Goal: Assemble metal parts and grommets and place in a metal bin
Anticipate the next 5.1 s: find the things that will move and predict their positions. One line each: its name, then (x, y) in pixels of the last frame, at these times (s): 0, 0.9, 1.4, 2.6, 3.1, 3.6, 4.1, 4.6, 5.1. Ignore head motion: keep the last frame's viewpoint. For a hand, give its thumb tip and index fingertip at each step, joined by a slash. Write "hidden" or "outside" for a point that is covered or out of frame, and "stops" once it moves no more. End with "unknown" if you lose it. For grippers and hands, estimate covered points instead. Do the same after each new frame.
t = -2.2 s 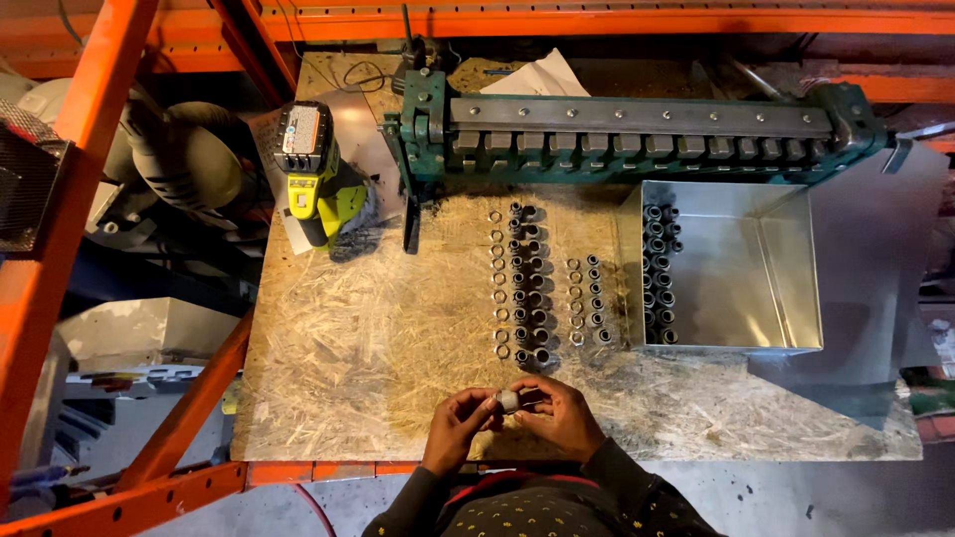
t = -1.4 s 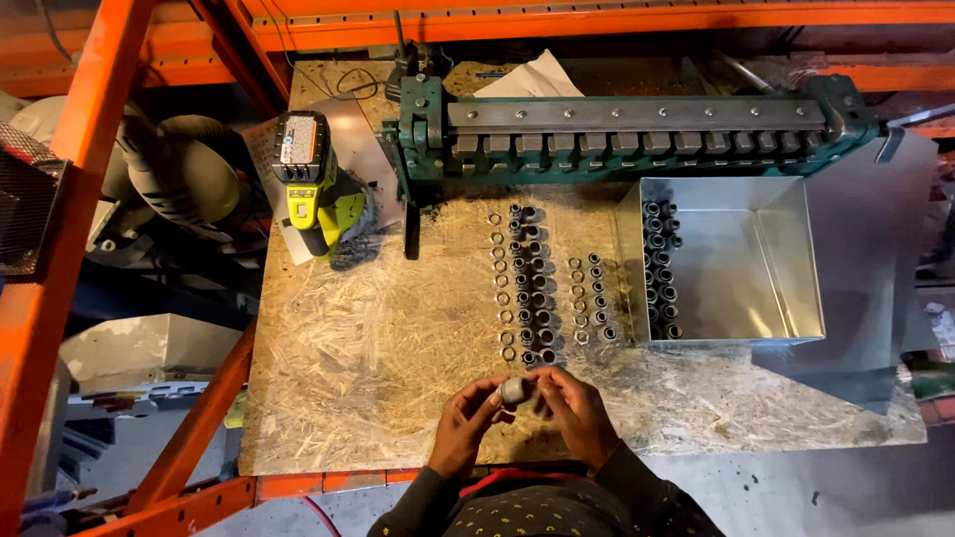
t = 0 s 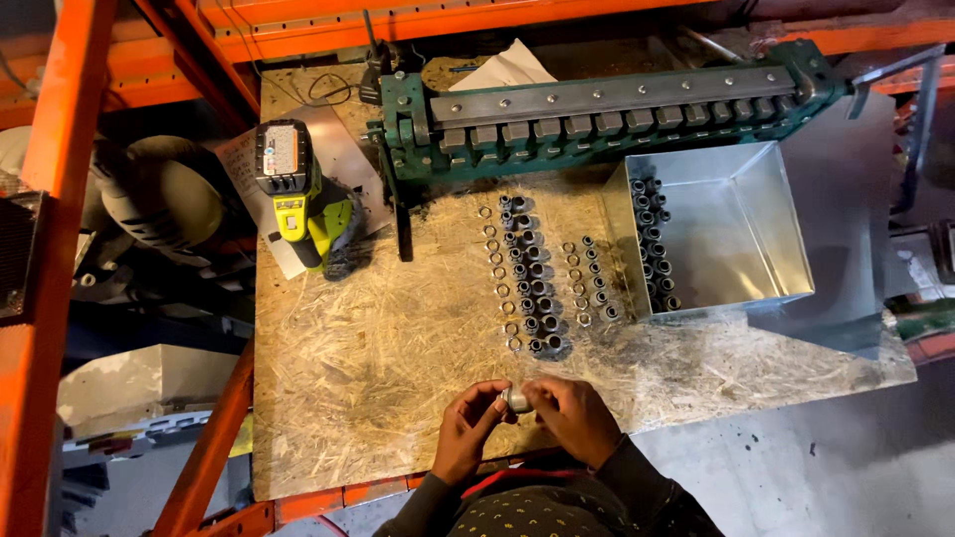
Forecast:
grey assembled cable gland: (516, 400) (526, 404) (537, 402) (581, 375) (587, 369) (599, 369) (606, 369) (605, 358) (595, 363)
left hand: (502, 401)/(508, 386) (508, 407)/(513, 393) (518, 404)/(523, 389) (561, 382)/(562, 368) (565, 378)/(565, 365) (583, 378)/(579, 365) (591, 373)/(589, 363) (583, 368)/(583, 356) (570, 368)/(568, 359)
right hand: (518, 394)/(527, 402) (530, 408)/(531, 397) (533, 419)/(533, 388) (580, 394)/(573, 384) (579, 373)/(587, 392) (587, 355)/(601, 398) (592, 360)/(597, 395) (601, 365)/(595, 357) (579, 373)/(584, 367)

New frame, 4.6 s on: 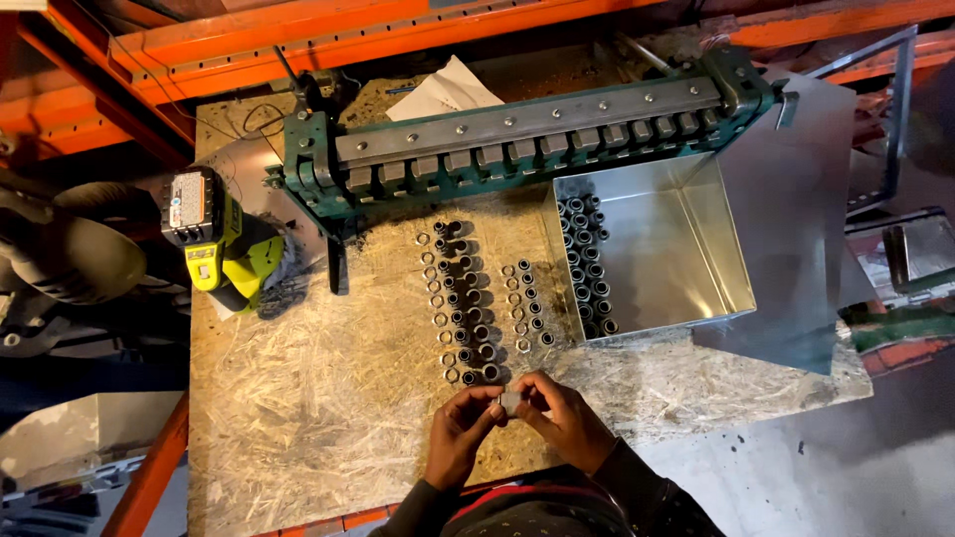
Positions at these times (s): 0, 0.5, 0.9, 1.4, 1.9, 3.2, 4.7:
grey assembled cable gland: (510, 403) (500, 408) (514, 411) (574, 332) (628, 258) (607, 254) (607, 254)
thin metal lock nut: (451, 374) (451, 374) (451, 374) (451, 374) (451, 374) hidden (446, 418)
grey threaded gland body: (470, 377) (470, 377) (470, 377) (470, 377) (470, 377) (470, 377) (463, 416)
left hand: (500, 407)/(505, 392) (486, 408)/(488, 397) (503, 412)/(507, 401) (491, 401)/(495, 385) (444, 405)/(443, 398) (452, 385)/(452, 380) (445, 418)/(455, 405)
right hand: (512, 407)/(513, 395) (488, 417)/(501, 407) (500, 424)/(511, 408) (567, 347)/(567, 329) (612, 269)/(623, 254) (494, 378)/(487, 362) (468, 427)/(458, 410)

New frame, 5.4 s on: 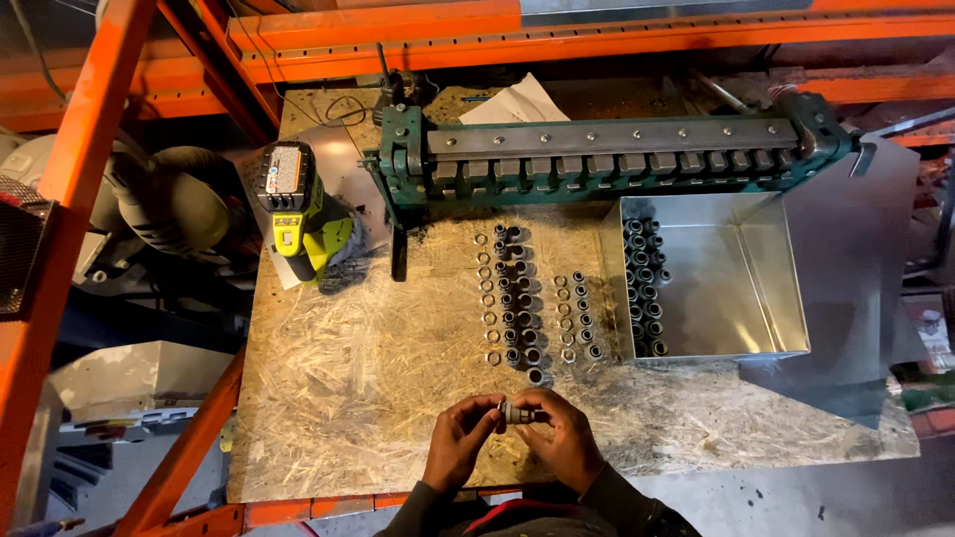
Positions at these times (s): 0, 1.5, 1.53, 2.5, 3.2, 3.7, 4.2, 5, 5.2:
thin metal lock nut: (500, 415) (519, 414) (519, 415) (526, 423) (530, 428) (525, 424) (531, 427) (525, 432) (525, 433)
grey threaded gland body: (516, 415) (522, 414) (522, 414) (524, 423) (531, 428) (525, 425) (526, 427) stops
left hand: (499, 411)/(506, 400) (524, 416)/(512, 413) (521, 419)/(515, 412) (528, 424)/(515, 417) (531, 428)/(523, 412) (526, 427)/(518, 421) (525, 431)/(527, 417) (521, 423)/(517, 425) (520, 425)/(518, 426)
right hand: (519, 426)/(515, 405) (533, 405)/(525, 422) (533, 406)/(526, 422) (536, 412)/(529, 426) (539, 417)/(527, 426) (535, 417)/(528, 431) (539, 417)/(532, 431) (533, 421)/(528, 433) (531, 420)/(524, 431)

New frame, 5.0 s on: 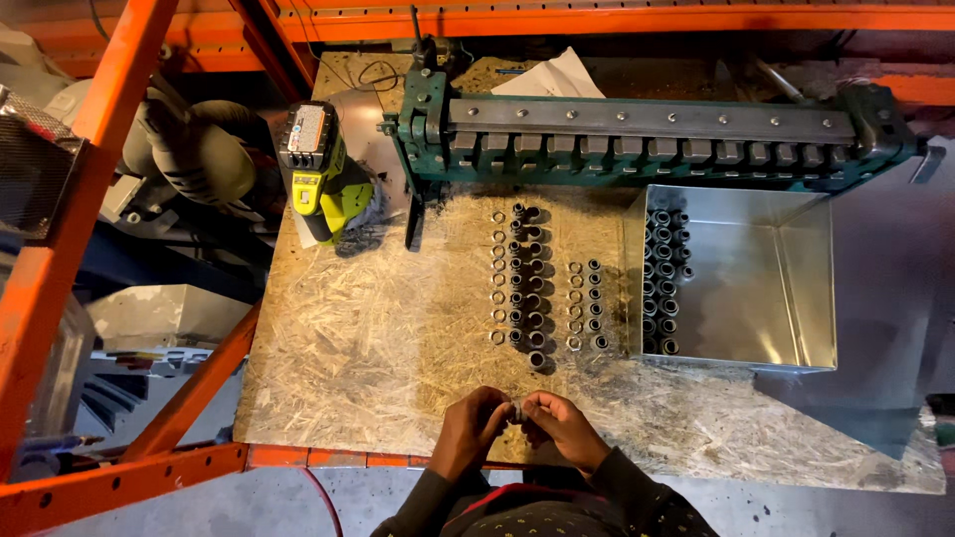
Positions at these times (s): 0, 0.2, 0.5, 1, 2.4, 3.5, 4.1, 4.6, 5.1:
thin metal lock nut: (515, 413) (516, 414) (516, 410) (500, 395) (493, 392) (491, 384) (495, 381) (509, 383) (505, 375)
grey threaded gland body: (515, 413) (516, 414) (514, 410) (503, 395) (497, 391) (495, 384) (500, 381) (514, 383) (510, 375)
grey gland cap nut: (536, 359) (536, 359) (536, 359) (536, 359) (508, 389) (507, 383) (511, 379) (524, 383) (521, 376)
left hand: (511, 404)/(508, 405) (510, 406)/(508, 406) (511, 412)/(509, 408) (508, 404)/(496, 393) (497, 397)/(494, 383) (499, 389)/(497, 372) (500, 388)/(498, 371) (511, 388)/(511, 369) (509, 381)/(508, 364)
right hand: (525, 403)/(521, 415) (524, 403)/(516, 413) (525, 397)/(517, 411) (514, 387)/(509, 395) (511, 406)/(513, 381) (514, 405)/(508, 367) (514, 406)/(513, 365) (533, 357)/(531, 419) (524, 395)/(517, 363)

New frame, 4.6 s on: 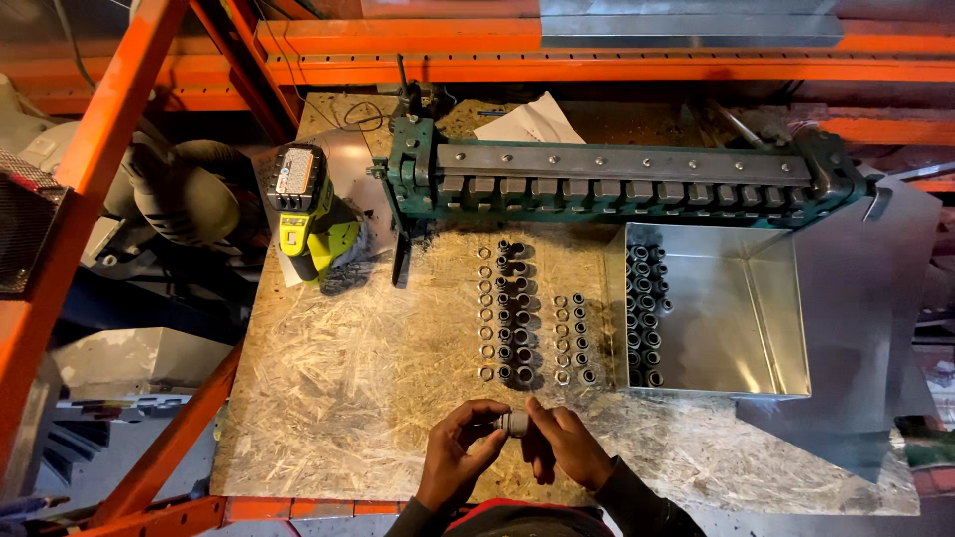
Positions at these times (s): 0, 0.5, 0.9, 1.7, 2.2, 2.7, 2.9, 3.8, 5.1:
thin metal lock nut: (503, 424) (498, 417) (506, 433) (515, 430) (523, 439) (526, 452) (531, 449) (585, 443) hidden
grey threaded gland body: (507, 424) (504, 417) (510, 433) (520, 430) (528, 441) (531, 455) (535, 452) (591, 446) (670, 326)
grey gland cap nut: (518, 424) (515, 417) (521, 433) (529, 431) (540, 445) (539, 458) (546, 456) (602, 450) (672, 329)
left hand: (505, 430)/(505, 409) (503, 422)/(501, 404) (507, 438)/(506, 418) (517, 438)/(518, 421) (524, 444)/(526, 428) (527, 462)/(531, 445) (532, 454)/(535, 440) (586, 445)/(589, 430) (635, 441)/(634, 445)
right hand: (526, 396)/(526, 460) (519, 436)/(511, 404) (523, 416)/(519, 443) (532, 419)/(527, 462) (531, 461)/(539, 432) (546, 456)/(537, 477) (533, 467)/(548, 443) (589, 464)/(603, 438) (664, 336)/(675, 327)

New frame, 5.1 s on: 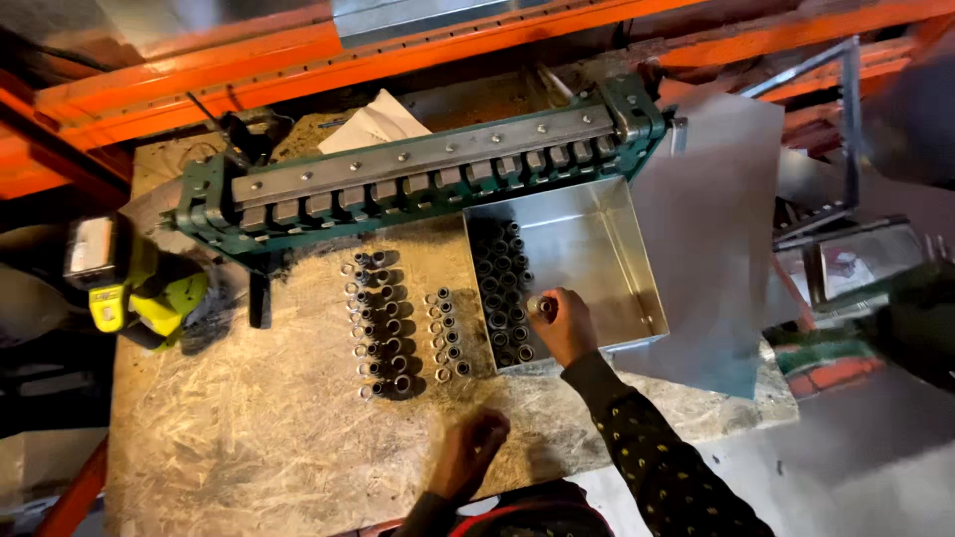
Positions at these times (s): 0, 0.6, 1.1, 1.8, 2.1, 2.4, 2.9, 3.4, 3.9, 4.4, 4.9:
thin metal lock nut: (366, 392) (366, 392) (366, 392) (366, 392) (364, 397) (360, 407) (351, 428) (339, 454) (326, 466) (336, 484) (331, 483)
grey threaded gland body: (379, 388) (379, 388) (379, 388) (379, 388) (379, 393) (382, 394) (379, 414) (353, 452) (338, 468) (333, 486) (323, 485)
left hand: (505, 431)/(506, 435) (498, 444)/(501, 446) (442, 441)/(446, 441) (364, 420)/(365, 408) (372, 416)/(371, 399) (376, 411)/(377, 404) (377, 416)/(375, 411) (338, 454)/(339, 453) (321, 467)/(335, 449) (313, 494)/(323, 476) (310, 500)/(317, 477)
right hand: (533, 315)/(543, 303) (537, 308)/(540, 295) (526, 317)/(536, 300) (399, 403)/(395, 383) (390, 404)/(385, 380) (385, 401)/(382, 379) (375, 423)/(383, 400) (351, 466)/(357, 439) (334, 483)/(347, 457) (363, 461)/(360, 481) (359, 468)/(353, 484)

